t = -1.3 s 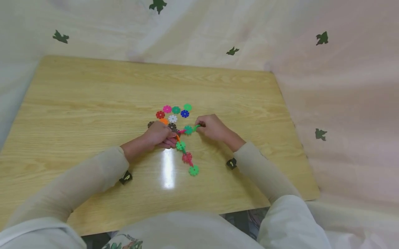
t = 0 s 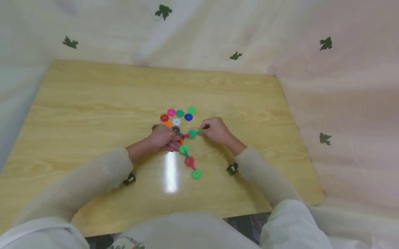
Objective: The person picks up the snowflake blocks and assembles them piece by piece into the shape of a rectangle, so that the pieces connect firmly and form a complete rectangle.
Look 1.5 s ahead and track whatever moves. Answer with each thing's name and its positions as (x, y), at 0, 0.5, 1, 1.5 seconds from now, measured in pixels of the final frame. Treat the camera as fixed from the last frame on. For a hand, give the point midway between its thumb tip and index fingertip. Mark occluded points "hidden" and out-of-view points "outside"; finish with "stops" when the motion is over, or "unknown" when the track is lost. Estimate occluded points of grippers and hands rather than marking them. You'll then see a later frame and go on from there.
right hand: (199, 132) (198, 134) (196, 131) (189, 116)

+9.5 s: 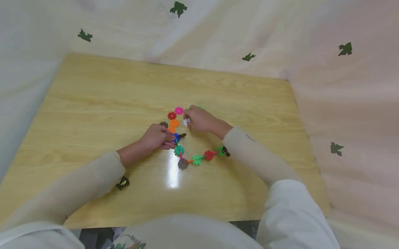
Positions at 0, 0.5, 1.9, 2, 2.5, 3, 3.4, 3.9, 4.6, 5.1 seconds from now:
white snowflake block: (186, 122) (191, 135) stops
teal snowflake block: (188, 113) (188, 113) (186, 113) (187, 118) (198, 131) (196, 134) stops
light green snowflake block: (201, 107) (201, 107) (201, 107) (201, 107) (201, 107) (201, 107) (201, 107) (200, 110) (202, 126) (201, 133)
right hand: (186, 123) (191, 132) (186, 115) (188, 119) (199, 133) (197, 137) (195, 136) (200, 116) (203, 125) (202, 131)

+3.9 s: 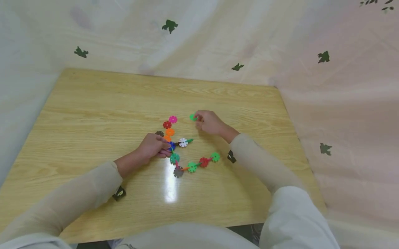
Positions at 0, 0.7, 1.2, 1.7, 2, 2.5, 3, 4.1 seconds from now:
multicolored snowflake block chain: (193, 167) (192, 167) (193, 167) (193, 167) (193, 167) (194, 165) (205, 169) (209, 171)
pink snowflake block: (176, 165) (176, 165) (176, 165) (177, 165) (176, 165) (177, 164) (194, 179) (199, 184)
teal snowflake block: (175, 158) (174, 158) (174, 159) (175, 158) (174, 158) (176, 158) (186, 176) (192, 183)
light green snowflake block: (173, 152) (172, 152) (172, 152) (173, 152) (173, 151) (173, 151) (180, 174) (185, 182)
blue snowflake block: (172, 146) (171, 146) (172, 146) (171, 145) (171, 146) (172, 146) (175, 172) (178, 180)
dark brown snowflake block: (177, 144) (177, 143) (177, 144) (177, 143) (177, 144) (177, 143) (177, 165) (179, 173)
white snowflake block: (183, 142) (182, 142) (183, 142) (183, 142) (183, 142) (182, 140) (179, 159) (180, 166)
teal snowflake block: (190, 141) (189, 141) (189, 140) (190, 140) (188, 141) (187, 138) (180, 153) (182, 159)
light green snowflake block: (193, 118) (196, 133) (195, 139) (196, 140) (194, 139) (192, 135) (182, 146) (183, 153)
left hand: (171, 146) (170, 145) (170, 146) (171, 146) (170, 146) (170, 146) (172, 175) (180, 153)
right hand: (194, 123) (197, 131) (196, 137) (196, 137) (194, 137) (192, 131) (194, 128) (168, 135)

